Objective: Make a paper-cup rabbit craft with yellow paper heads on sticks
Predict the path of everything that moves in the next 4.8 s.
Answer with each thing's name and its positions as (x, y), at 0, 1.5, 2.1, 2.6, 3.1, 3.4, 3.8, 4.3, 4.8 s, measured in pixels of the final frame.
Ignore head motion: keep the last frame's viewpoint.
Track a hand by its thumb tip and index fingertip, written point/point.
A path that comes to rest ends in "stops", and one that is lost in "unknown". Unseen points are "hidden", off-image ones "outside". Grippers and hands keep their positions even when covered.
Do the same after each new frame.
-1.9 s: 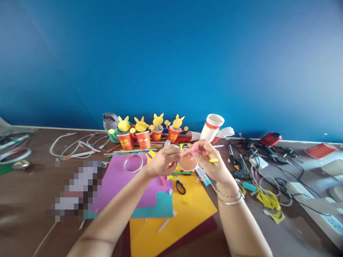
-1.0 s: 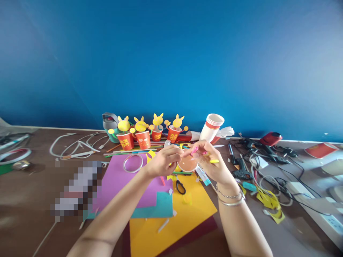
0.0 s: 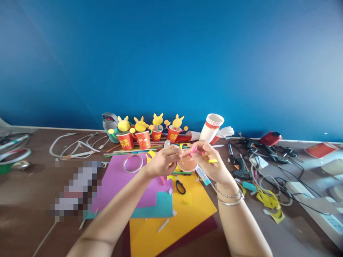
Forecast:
red paper cup: (187, 161) (185, 152) (182, 152) (184, 156) (182, 155) (186, 161) (189, 165) (184, 172) (185, 163)
pink and yellow bendy straws: (198, 151) (194, 139) (188, 146) (189, 154) (189, 161) (190, 167) (192, 173) (188, 169) (190, 165)
left hand: (174, 160)/(181, 164) (191, 166)/(184, 142) (188, 164)/(185, 146) (187, 167)/(187, 148) (186, 167)/(186, 147) (185, 175)/(188, 151) (184, 179)/(190, 155) (178, 186)/(188, 164) (182, 178)/(189, 155)
right hand: (192, 153)/(194, 153) (192, 139)/(192, 141) (185, 152)/(184, 153) (188, 159)/(185, 159) (189, 152)/(186, 153) (191, 142)/(189, 144) (190, 147)/(189, 151) (194, 142)/(192, 147) (187, 144)/(184, 147)

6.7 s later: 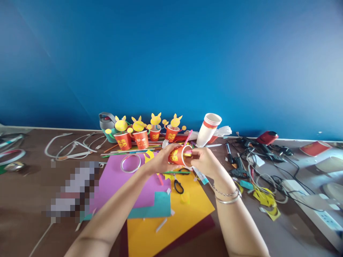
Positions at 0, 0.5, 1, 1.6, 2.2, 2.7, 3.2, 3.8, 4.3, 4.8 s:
red paper cup: (180, 156) (180, 151) (179, 152) (175, 144) (173, 144) (171, 144) (173, 145) (174, 147) (180, 152) (167, 142)
pink and yellow bendy straws: (187, 151) (182, 148) (183, 152) (174, 140) (174, 137) (171, 135) (174, 138) (175, 136) (185, 146) (164, 129)
left hand: (182, 168)/(182, 147) (181, 162)/(178, 143) (178, 159)/(176, 144) (179, 152)/(173, 139) (181, 154)/(174, 138) (181, 153)/(171, 139) (182, 154)/(171, 139) (179, 150)/(175, 141) (186, 163)/(183, 148) (171, 144)/(169, 137)
right hand: (188, 160)/(184, 161) (183, 154)/(179, 151) (184, 157)/(183, 160) (184, 150)/(184, 153) (191, 141)/(189, 144) (189, 138)/(185, 140) (186, 140)/(185, 142) (186, 139)/(184, 140) (189, 140)/(191, 145) (176, 156)/(176, 159)

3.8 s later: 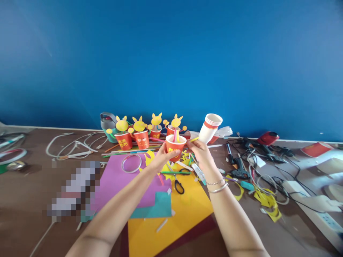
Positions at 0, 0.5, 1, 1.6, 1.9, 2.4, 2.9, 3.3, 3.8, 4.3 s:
red paper cup: (175, 147) (181, 152) (168, 142) (170, 143) (171, 144) (171, 144) (172, 146) (174, 149) (175, 153) (181, 164)
pink and yellow bendy straws: (176, 136) (186, 147) (165, 129) (170, 130) (170, 130) (171, 131) (174, 134) (178, 136) (182, 142) (191, 161)
left hand: (180, 150)/(176, 141) (187, 163)/(184, 148) (172, 144)/(170, 138) (175, 145)/(172, 138) (175, 146)/(173, 139) (175, 146)/(172, 138) (177, 149)/(174, 139) (178, 152)/(177, 143) (179, 158)/(180, 145) (181, 177)/(185, 162)
right hand: (187, 139)/(185, 140) (190, 140)/(192, 145) (177, 157)/(177, 159) (167, 161)/(170, 166) (168, 163)/(171, 167) (167, 164)/(172, 169) (187, 145)/(182, 143) (185, 146)/(183, 148) (193, 141)/(191, 135) (187, 145)/(182, 144)

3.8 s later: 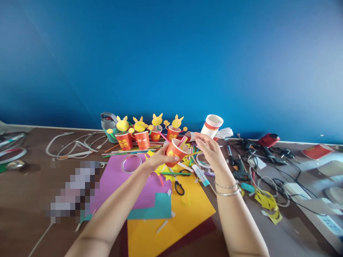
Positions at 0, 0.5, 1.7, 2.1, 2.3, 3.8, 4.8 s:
red paper cup: (176, 153) (182, 165) (177, 148) (179, 151) (182, 153) (173, 166) (171, 172)
pink and yellow bendy straws: (183, 143) (192, 161) (178, 136) (179, 136) (179, 136) (178, 155) (176, 153)
left hand: (180, 159)/(181, 146) (182, 178)/(186, 163) (181, 153)/(176, 138) (163, 139)/(171, 135) (168, 141)/(172, 140) (177, 150)/(178, 156) (176, 147)/(176, 150)
right hand: (194, 142)/(191, 136) (187, 146)/(183, 144) (195, 140)/(189, 136) (191, 139)/(185, 136) (194, 139)/(191, 140) (182, 154)/(182, 163) (179, 152)/(182, 161)

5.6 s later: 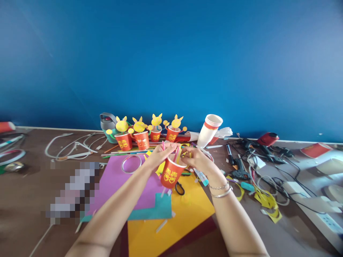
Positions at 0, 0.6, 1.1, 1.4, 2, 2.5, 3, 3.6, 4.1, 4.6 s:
red paper cup: (173, 172) (179, 155) (177, 151) (180, 150) (168, 140) (171, 141) (172, 143) (173, 146) (172, 148) (155, 146)
pink and yellow bendy straws: (177, 154) (189, 150) (186, 149) (187, 144) (167, 129) (171, 131) (174, 130) (176, 133) (175, 136) (154, 135)
left hand: (176, 144)/(178, 147) (179, 165)/(180, 150) (180, 161)/(179, 146) (181, 158)/(178, 144) (173, 142)/(169, 133) (176, 146)/(171, 135) (174, 147)/(173, 136) (177, 151)/(173, 139) (175, 154)/(172, 143) (159, 150)/(152, 144)
right hand: (180, 160)/(179, 156) (192, 139)/(187, 136) (189, 143)/(188, 145) (201, 137)/(194, 133) (168, 163)/(173, 170) (168, 163)/(172, 169) unknown

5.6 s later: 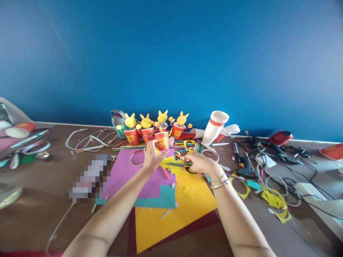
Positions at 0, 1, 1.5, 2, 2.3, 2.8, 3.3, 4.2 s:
black-handled scissors: (187, 166) (192, 168) (194, 169) (197, 160) (197, 160) (197, 160) (197, 160) hidden
cut yellow paper scrap: (169, 163) (167, 163) (171, 163) (176, 168) (177, 171) (173, 166) (175, 164) (183, 163)
left hand: (165, 150)/(158, 142) (162, 148)/(156, 143) (162, 148)/(156, 143) (158, 152)/(158, 142) (158, 149)/(162, 140) (181, 192)/(180, 186) (176, 185)/(177, 184) (178, 189)/(183, 180)
right hand: (194, 167)/(185, 162) (174, 167)/(176, 164) (188, 157)/(185, 161) (190, 176)/(189, 178) (189, 180)/(191, 188) (184, 172)/(185, 173) (183, 176)/(185, 171) (196, 164)/(196, 161)

